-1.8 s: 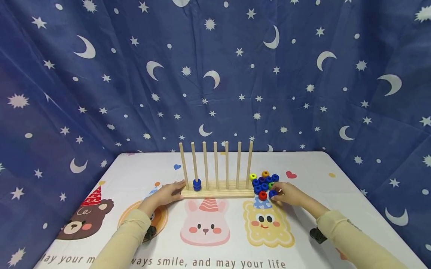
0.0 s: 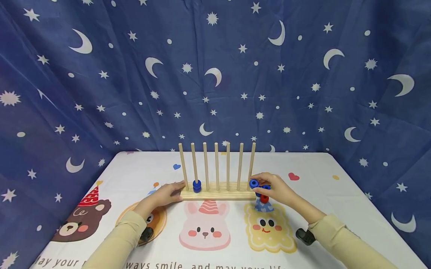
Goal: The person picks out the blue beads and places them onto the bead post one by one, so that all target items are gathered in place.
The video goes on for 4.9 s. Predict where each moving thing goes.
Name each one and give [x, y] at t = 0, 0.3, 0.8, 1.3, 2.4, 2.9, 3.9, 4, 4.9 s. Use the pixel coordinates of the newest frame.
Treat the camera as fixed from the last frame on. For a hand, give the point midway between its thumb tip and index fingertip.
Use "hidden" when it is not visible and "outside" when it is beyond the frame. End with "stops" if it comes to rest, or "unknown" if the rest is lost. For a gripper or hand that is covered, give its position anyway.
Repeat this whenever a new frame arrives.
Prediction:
blue bead: [254, 183] [249, 180] [240, 175] [235, 171] [222, 154] [215, 149] [196, 138] [194, 138] [192, 141]
right hand: [250, 185] [247, 179] [239, 174] [233, 171] [221, 156] [213, 150] [194, 139] [193, 139] [190, 141]

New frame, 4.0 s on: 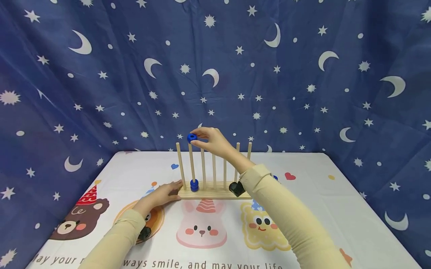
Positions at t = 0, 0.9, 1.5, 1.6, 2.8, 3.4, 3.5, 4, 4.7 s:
blue bead: [192, 138] [190, 141] [194, 179] stops
right hand: [190, 138] [188, 140] [186, 142] [186, 142] [192, 141] [203, 143] [204, 146] [221, 158] [249, 170]

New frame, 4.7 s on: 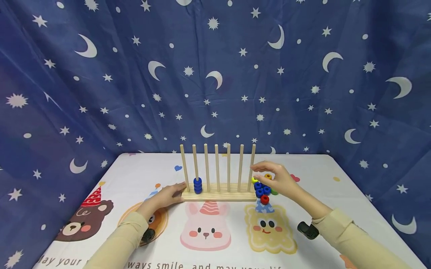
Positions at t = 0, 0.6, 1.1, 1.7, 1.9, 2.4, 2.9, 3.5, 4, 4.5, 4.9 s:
right hand: [253, 173] [272, 176] [275, 174] [276, 177] [275, 180] [276, 183] [277, 184] [277, 183] [279, 180] [279, 177] [277, 174]

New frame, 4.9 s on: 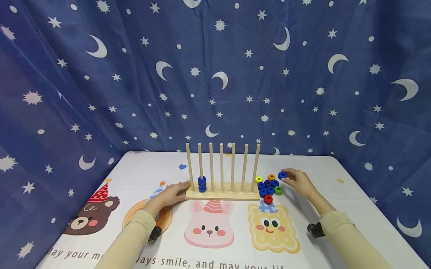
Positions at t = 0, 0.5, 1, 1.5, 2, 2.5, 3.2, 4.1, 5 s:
blue bead: [282, 175] [275, 173] [269, 172] [261, 175] [253, 176] [242, 175] [222, 170] [206, 145] [199, 141]
right hand: [281, 174] [274, 172] [268, 173] [261, 175] [253, 177] [242, 176] [222, 170] [205, 146] [197, 142]

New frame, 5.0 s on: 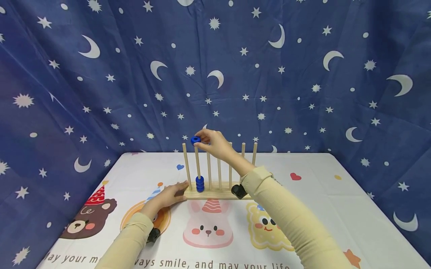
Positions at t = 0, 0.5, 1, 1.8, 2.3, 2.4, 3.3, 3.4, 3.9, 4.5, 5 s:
blue bead: [196, 140] [199, 175] stops
right hand: [194, 141] [194, 143] [194, 144] [196, 142] [209, 141] [211, 141] [256, 163] [260, 163] [272, 167] [274, 167] [275, 172]

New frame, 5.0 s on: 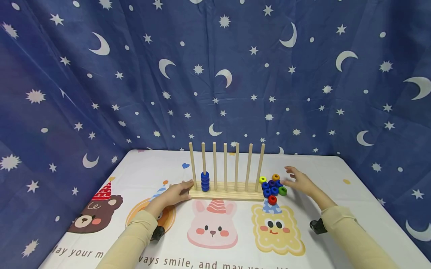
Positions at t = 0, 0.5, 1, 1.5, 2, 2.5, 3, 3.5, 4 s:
right hand: [281, 175] [280, 180] [279, 183] [279, 184] [282, 181] [281, 180] [282, 178] [280, 179] [276, 181]

